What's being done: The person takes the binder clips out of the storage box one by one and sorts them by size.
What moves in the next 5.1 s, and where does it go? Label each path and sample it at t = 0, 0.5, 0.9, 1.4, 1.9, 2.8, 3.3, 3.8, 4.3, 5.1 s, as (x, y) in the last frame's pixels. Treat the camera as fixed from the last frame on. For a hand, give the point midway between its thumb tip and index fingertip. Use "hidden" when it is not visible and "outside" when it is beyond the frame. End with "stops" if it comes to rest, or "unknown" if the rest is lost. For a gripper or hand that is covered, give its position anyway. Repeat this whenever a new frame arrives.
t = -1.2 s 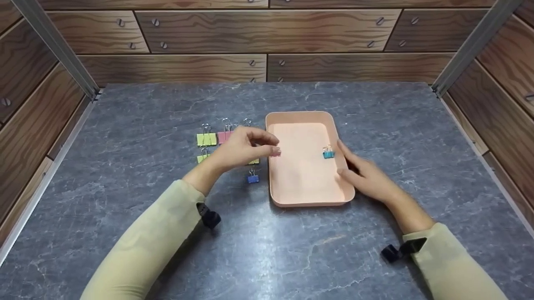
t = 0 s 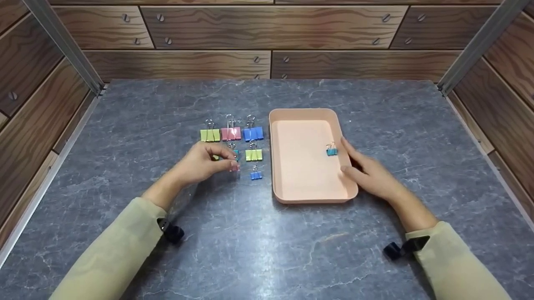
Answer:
left hand: (245, 168) (245, 171) (245, 173) (242, 173) (245, 161) (318, 143) (334, 142) (338, 148) (337, 154) (336, 150)

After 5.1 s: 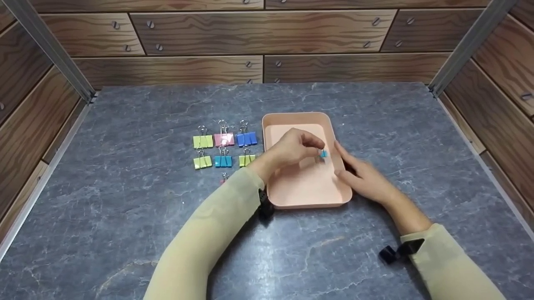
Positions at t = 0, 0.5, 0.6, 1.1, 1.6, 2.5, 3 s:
small teal binder clip: (323, 154) (307, 143) (302, 142) (270, 144) (235, 156) (211, 176) (208, 181)
left hand: (329, 153) (314, 141) (309, 140) (278, 143) (243, 154) (220, 173) (219, 179)

